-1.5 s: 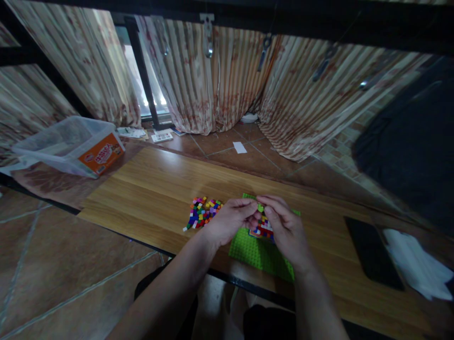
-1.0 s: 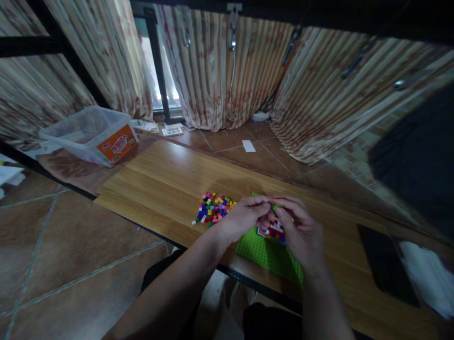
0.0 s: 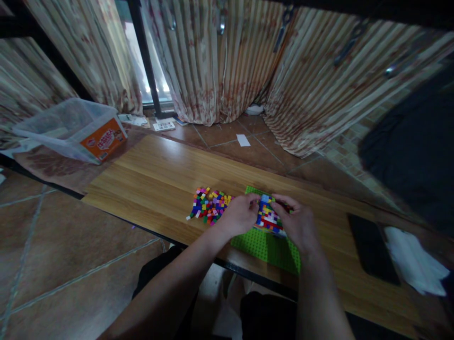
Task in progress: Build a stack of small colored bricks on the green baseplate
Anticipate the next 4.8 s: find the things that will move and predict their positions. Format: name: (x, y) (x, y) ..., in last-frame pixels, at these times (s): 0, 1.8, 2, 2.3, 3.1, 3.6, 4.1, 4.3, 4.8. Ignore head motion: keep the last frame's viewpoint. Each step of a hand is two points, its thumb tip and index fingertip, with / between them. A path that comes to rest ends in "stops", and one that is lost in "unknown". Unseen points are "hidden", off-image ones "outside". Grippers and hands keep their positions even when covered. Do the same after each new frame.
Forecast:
yellow brick: hidden hidden hidden hidden hidden hidden hidden (223, 201) (260, 186)
left hand: (258, 205)/(266, 204) (204, 175)/(208, 174) unknown
right hand: (272, 202)/(271, 197) (232, 206)/(227, 206) (231, 208)/(229, 209) (233, 208)/(229, 208) (231, 198)/(228, 200) (224, 203)/(223, 200) (224, 205)/(223, 202) (223, 202)/(223, 201) (261, 191)/(264, 185)

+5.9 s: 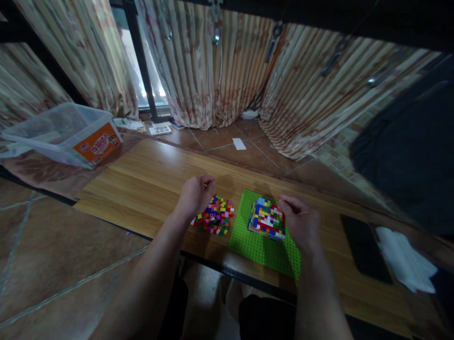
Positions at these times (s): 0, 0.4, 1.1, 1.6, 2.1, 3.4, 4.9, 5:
yellow brick: (279, 202) (276, 202) (270, 205) (269, 205) (269, 205) (269, 205) hidden hidden
left hand: (213, 183)/(217, 185) (212, 183)/(216, 184) (213, 184)/(217, 187) (213, 185)/(218, 187) (213, 186)/(218, 189) (212, 188)/(216, 192) (261, 209)/(258, 208) (263, 208)/(258, 207)
right hand: (280, 201)/(277, 198) (277, 204)/(272, 196) (272, 204)/(275, 187) (270, 204)/(278, 184) (270, 205)/(277, 185) (271, 201)/(270, 196) (261, 207)/(256, 202) (262, 208)/(258, 203)

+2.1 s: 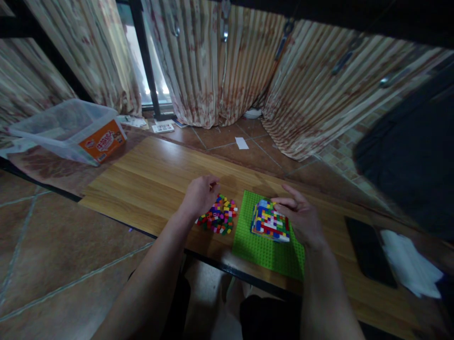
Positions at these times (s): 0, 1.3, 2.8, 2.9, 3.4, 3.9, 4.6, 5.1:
lime green brick: hidden hidden (264, 206) (265, 206) (287, 202) (276, 208) (274, 206) hidden
left hand: (217, 185)/(222, 189) (216, 187)/(220, 191) (266, 209)/(262, 208) (268, 208)/(263, 207) (261, 199)/(261, 201) (258, 205)/(260, 207) (259, 208)/(262, 210) (265, 227)/(266, 211)
right hand: (274, 205)/(281, 186) (276, 202)/(274, 196) (265, 207)/(261, 202) (267, 208)/(263, 203) (287, 206)/(286, 202) (276, 211)/(277, 208) (274, 210)/(277, 201) (290, 196)/(283, 198)

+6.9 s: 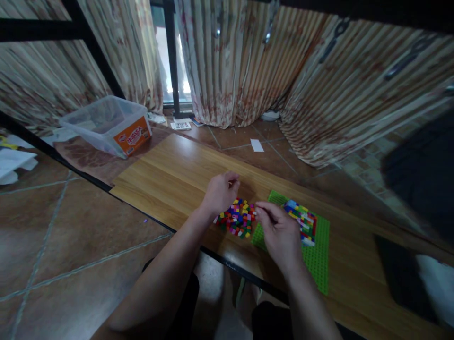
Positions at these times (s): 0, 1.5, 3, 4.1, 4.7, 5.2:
pink brick: (255, 207) (310, 208) hidden hidden hidden hidden
dark green brick: hidden hidden (245, 231) (310, 212) stops
left hand: (237, 183)/(242, 181) (243, 186)/(246, 186) (241, 188)/(244, 192) (243, 187)/(246, 187) stops
right hand: (260, 210)/(254, 207) (311, 210)/(310, 203) (248, 235)/(245, 232) (314, 213)/(310, 212) (310, 212)/(306, 209) (316, 207)/(307, 207)

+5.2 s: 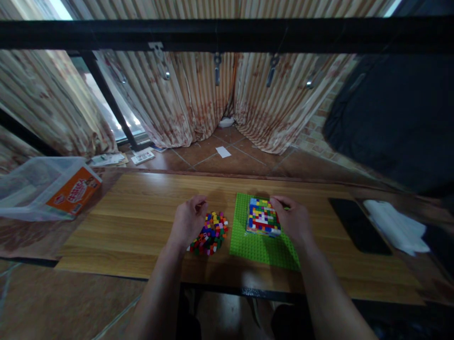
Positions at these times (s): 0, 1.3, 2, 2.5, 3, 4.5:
red brick: hidden (225, 229) (221, 222) (276, 201) (270, 202) hidden
right hand: (273, 199)/(269, 200) (229, 231)/(223, 231) (227, 225)/(219, 219) (277, 202)/(274, 200) (272, 205)/(270, 202) (275, 200)/(272, 201)

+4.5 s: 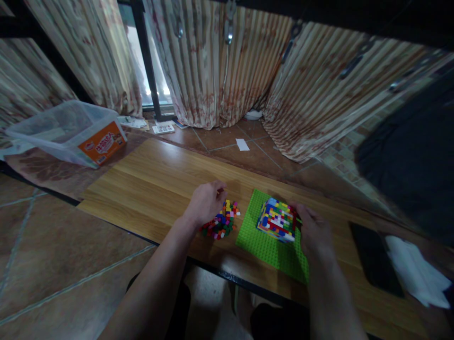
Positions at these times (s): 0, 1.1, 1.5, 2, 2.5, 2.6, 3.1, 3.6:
white brick: (238, 213) (238, 211) (235, 207) (291, 204) (295, 211) stops
right hand: (295, 204)/(290, 205) (240, 218)/(232, 213) (240, 213)/(231, 206) (293, 207)/(291, 202) (298, 212)/(293, 210) (295, 212)/(290, 211) (294, 211)/(293, 207) (291, 208)/(291, 207)

